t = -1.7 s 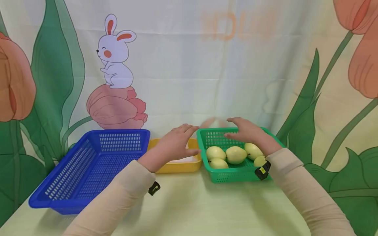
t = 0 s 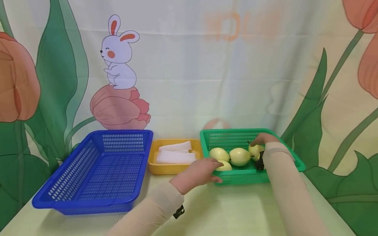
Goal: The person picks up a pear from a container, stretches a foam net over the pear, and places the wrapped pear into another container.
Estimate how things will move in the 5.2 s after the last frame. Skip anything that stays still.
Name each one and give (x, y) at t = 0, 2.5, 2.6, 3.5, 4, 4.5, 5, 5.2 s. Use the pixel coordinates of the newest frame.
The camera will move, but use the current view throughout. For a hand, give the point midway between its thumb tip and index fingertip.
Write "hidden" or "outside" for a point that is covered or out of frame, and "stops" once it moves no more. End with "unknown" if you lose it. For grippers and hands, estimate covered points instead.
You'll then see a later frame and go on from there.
yellow pear: (256, 151) hidden hidden (247, 120) (231, 127) (213, 143) (197, 167) (192, 175)
left hand: (214, 168) (210, 172) (210, 172) (210, 164) (195, 162) (180, 169) (165, 176) (163, 182)

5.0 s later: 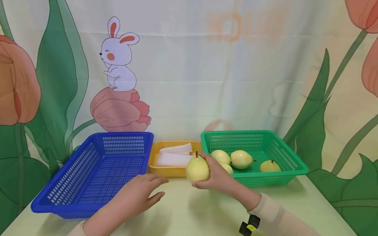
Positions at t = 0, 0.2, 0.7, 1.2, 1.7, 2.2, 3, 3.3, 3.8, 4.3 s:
yellow pear: (197, 170) (192, 178) (183, 185) (184, 186) stops
left hand: (165, 180) (163, 186) (161, 203) (163, 209) (163, 208) (160, 187) (171, 142) (177, 143) (175, 149) (171, 156)
right hand: (191, 162) (186, 169) (179, 176) (180, 178) (181, 177) (184, 176) (189, 205) (190, 212) (194, 215) (195, 215)

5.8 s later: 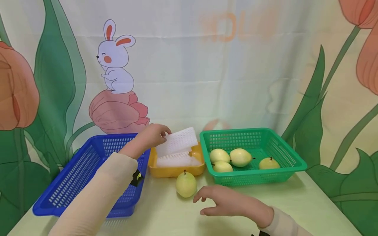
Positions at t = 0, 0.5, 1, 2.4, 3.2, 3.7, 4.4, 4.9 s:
white foam net sleeve: (177, 142) (186, 148) (196, 144) (188, 148) (189, 155) (189, 161) (188, 176) (186, 173)
left hand: (167, 135) (171, 146) (181, 147) (183, 150) (174, 153) (175, 162) (173, 174) (173, 173)
right hand: (193, 198) (189, 180) (189, 160) (186, 153) (197, 152) (195, 159) (192, 177) (189, 174)

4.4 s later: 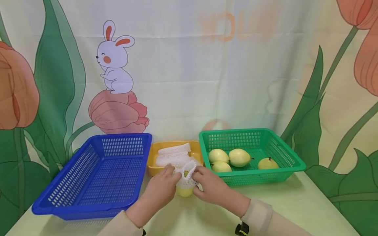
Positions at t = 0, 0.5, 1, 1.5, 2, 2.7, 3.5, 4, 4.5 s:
yellow pear: (185, 187) (185, 187) (185, 187) (185, 187) (185, 187) (185, 184) (186, 184) (185, 182) (173, 165)
white foam net sleeve: (187, 176) (185, 173) (184, 178) (186, 180) (186, 184) (186, 182) (187, 182) (185, 181) (173, 164)
left hand: (172, 173) (172, 173) (172, 183) (170, 185) (171, 190) (182, 171) (183, 174) (180, 170) (170, 157)
right hand: (191, 177) (187, 173) (189, 179) (193, 181) (192, 189) (190, 181) (199, 187) (202, 181) (195, 176)

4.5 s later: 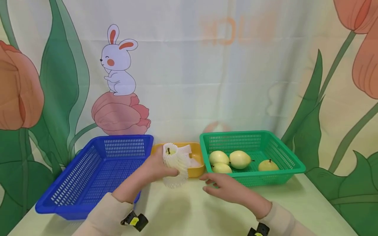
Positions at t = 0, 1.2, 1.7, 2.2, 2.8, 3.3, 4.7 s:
yellow pear: (174, 165) (124, 137) (129, 138) (133, 142) (135, 148) (136, 152) (134, 158)
white foam net sleeve: (174, 165) (124, 136) (130, 137) (133, 141) (135, 146) (136, 150) (134, 155)
left hand: (171, 157) (128, 130) (134, 133) (136, 136) (138, 140) (139, 144) (138, 149)
right hand: (195, 176) (137, 192) (133, 193) (134, 194) (135, 195) stops

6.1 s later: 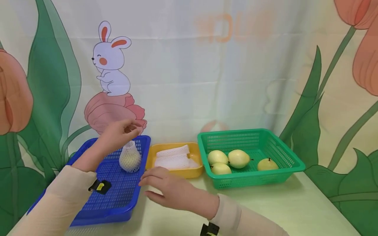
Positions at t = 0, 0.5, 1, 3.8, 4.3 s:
left hand: (142, 128) (155, 140) (174, 147) (211, 174) (211, 174)
right hand: (144, 182) (188, 142) (209, 120) unknown

